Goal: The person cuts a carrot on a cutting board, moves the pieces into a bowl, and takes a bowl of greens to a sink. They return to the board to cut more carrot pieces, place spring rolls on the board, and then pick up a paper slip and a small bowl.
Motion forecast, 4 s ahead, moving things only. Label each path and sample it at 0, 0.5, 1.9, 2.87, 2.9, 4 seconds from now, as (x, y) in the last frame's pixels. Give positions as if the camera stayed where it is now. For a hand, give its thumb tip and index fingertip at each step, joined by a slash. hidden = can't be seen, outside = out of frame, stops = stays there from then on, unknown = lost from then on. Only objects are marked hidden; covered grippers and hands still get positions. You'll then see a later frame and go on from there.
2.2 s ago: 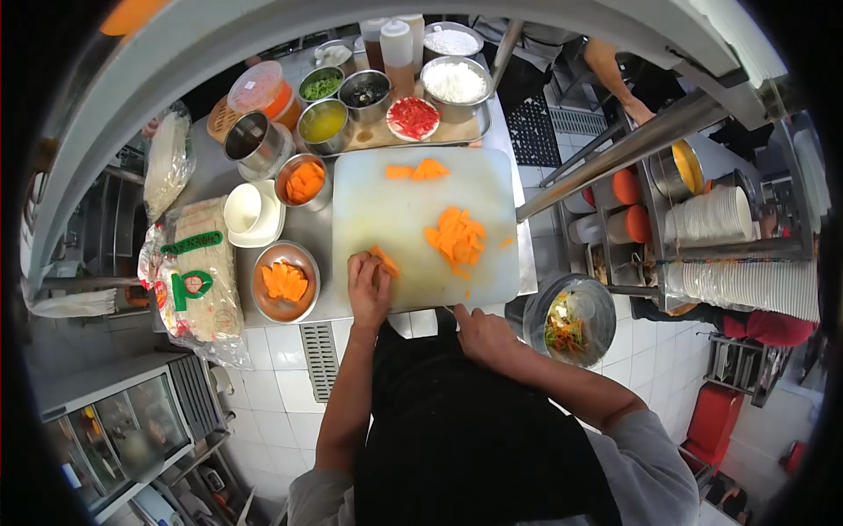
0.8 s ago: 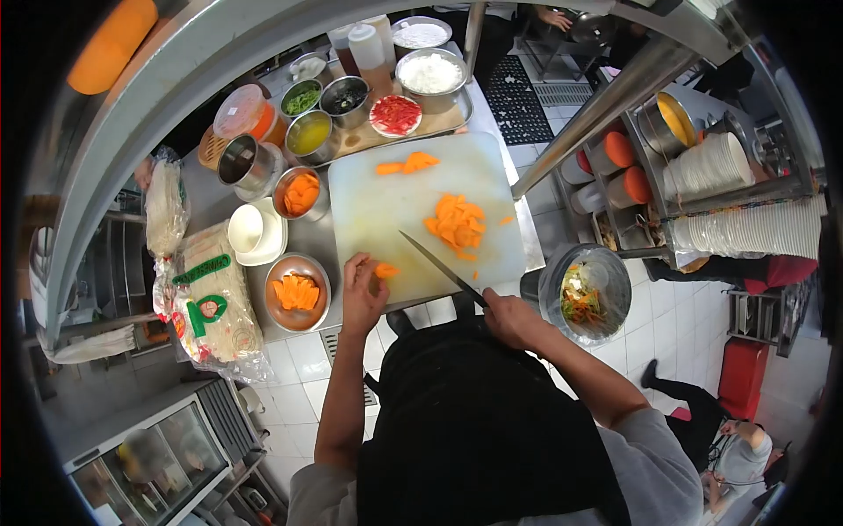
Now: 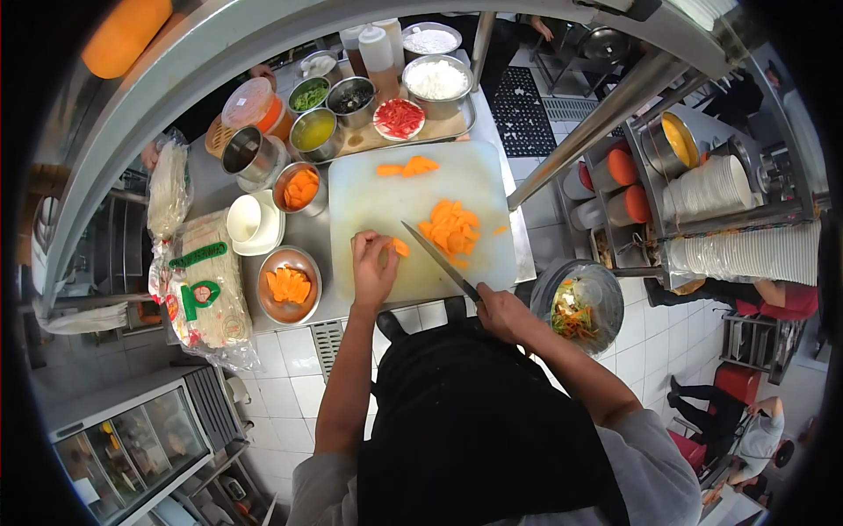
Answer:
chef's knife with orange handle: (450, 271) (440, 272) (435, 269) (430, 255) (430, 256) (434, 270)
right hand: (478, 304)/(482, 292) (475, 304)/(476, 290) (472, 302)/(469, 287) (462, 287)/(463, 271) (463, 289)/(464, 273) (467, 302)/(469, 287)

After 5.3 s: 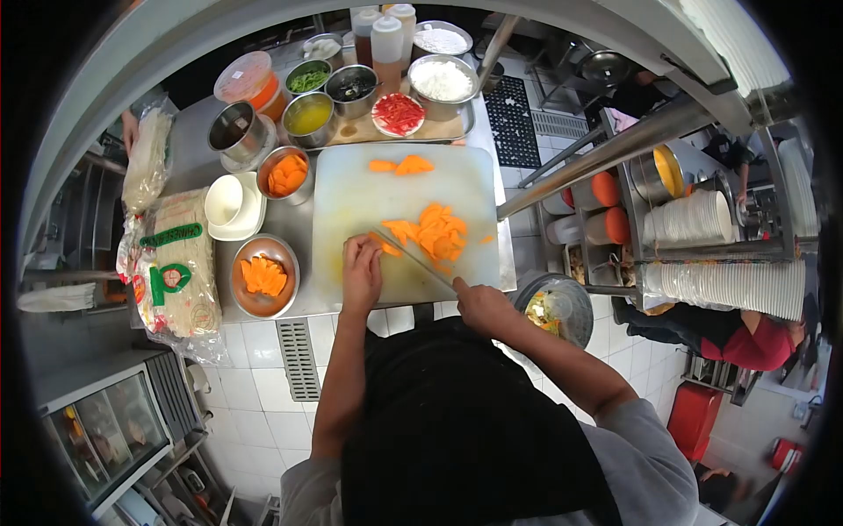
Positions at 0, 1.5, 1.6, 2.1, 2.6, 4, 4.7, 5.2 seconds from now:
chef's knife with orange handle: (427, 267) (452, 303) (451, 302) (451, 305) stops
left hand: (378, 248)/(379, 242) (372, 256)/(371, 246) (371, 255)/(370, 244) (361, 263)/(366, 242) (379, 267)/(376, 255) stops
right hand: (458, 299)/(461, 283) (477, 317)/(470, 306) (477, 317)/(466, 295) (476, 320)/(462, 290) (476, 322)/(462, 292) (473, 318)/(457, 289) stops

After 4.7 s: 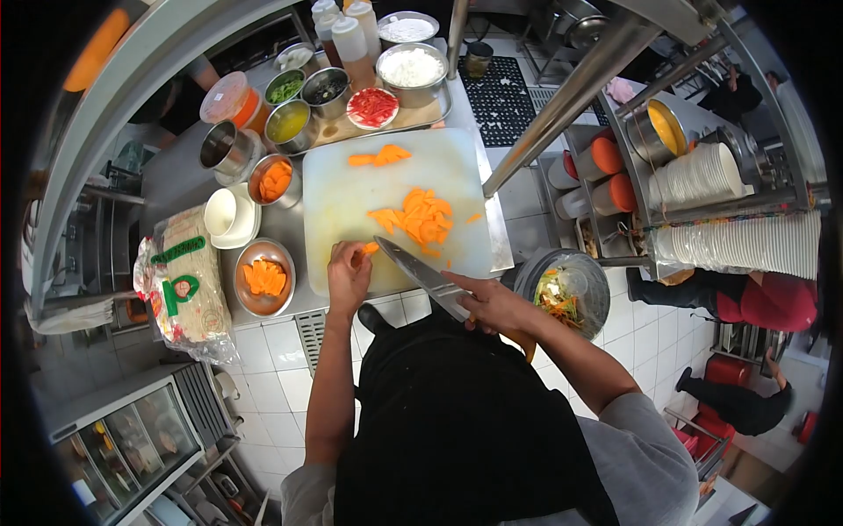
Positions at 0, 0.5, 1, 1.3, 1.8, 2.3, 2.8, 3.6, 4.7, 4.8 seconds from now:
right hand: (463, 296)/(446, 270) (458, 298)/(442, 272) (463, 296)/(446, 267) (467, 295)/(452, 261) (467, 312)/(448, 269) (463, 311)/(444, 272) (468, 302)/(451, 269) (467, 302)/(451, 272) (470, 317)/(449, 276) (470, 317)/(449, 276)

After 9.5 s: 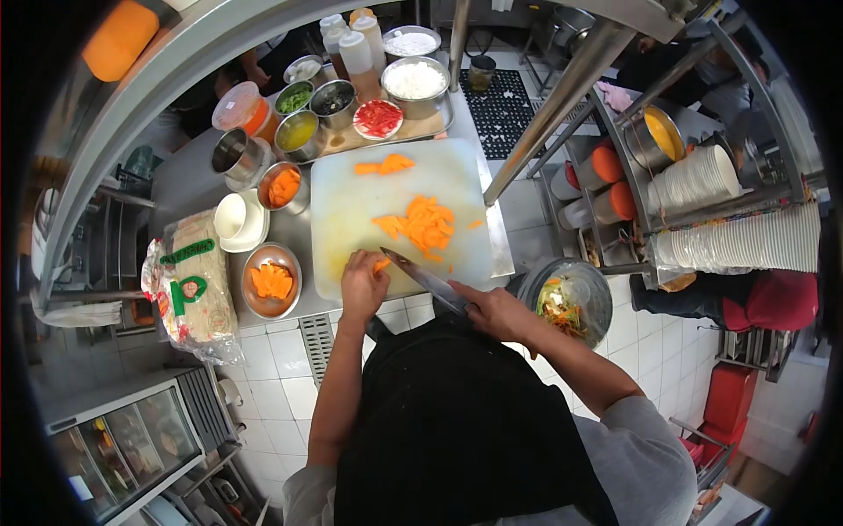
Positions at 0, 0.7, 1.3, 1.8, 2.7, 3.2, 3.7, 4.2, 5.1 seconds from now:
chef's knife with orange handle: (439, 288) (433, 291) (432, 275) (426, 279) (418, 267) (416, 267) (414, 266) (415, 266) (400, 261)
left hand: (381, 270)/(382, 256) (381, 271)/(381, 256) (369, 269)/(371, 258) (370, 261)/(366, 253) (368, 258)/(369, 250) (366, 258)/(367, 254) (366, 255)/(366, 246) (368, 249)/(369, 243) (362, 249)/(365, 240)
right hand: (470, 307)/(452, 277) (465, 315)/(450, 279) (466, 304)/(468, 291) (464, 303)/(462, 292) (458, 290)/(456, 274) (456, 291)/(456, 279) (449, 286)/(452, 276) (447, 289)/(451, 277) (430, 283)/(431, 273)

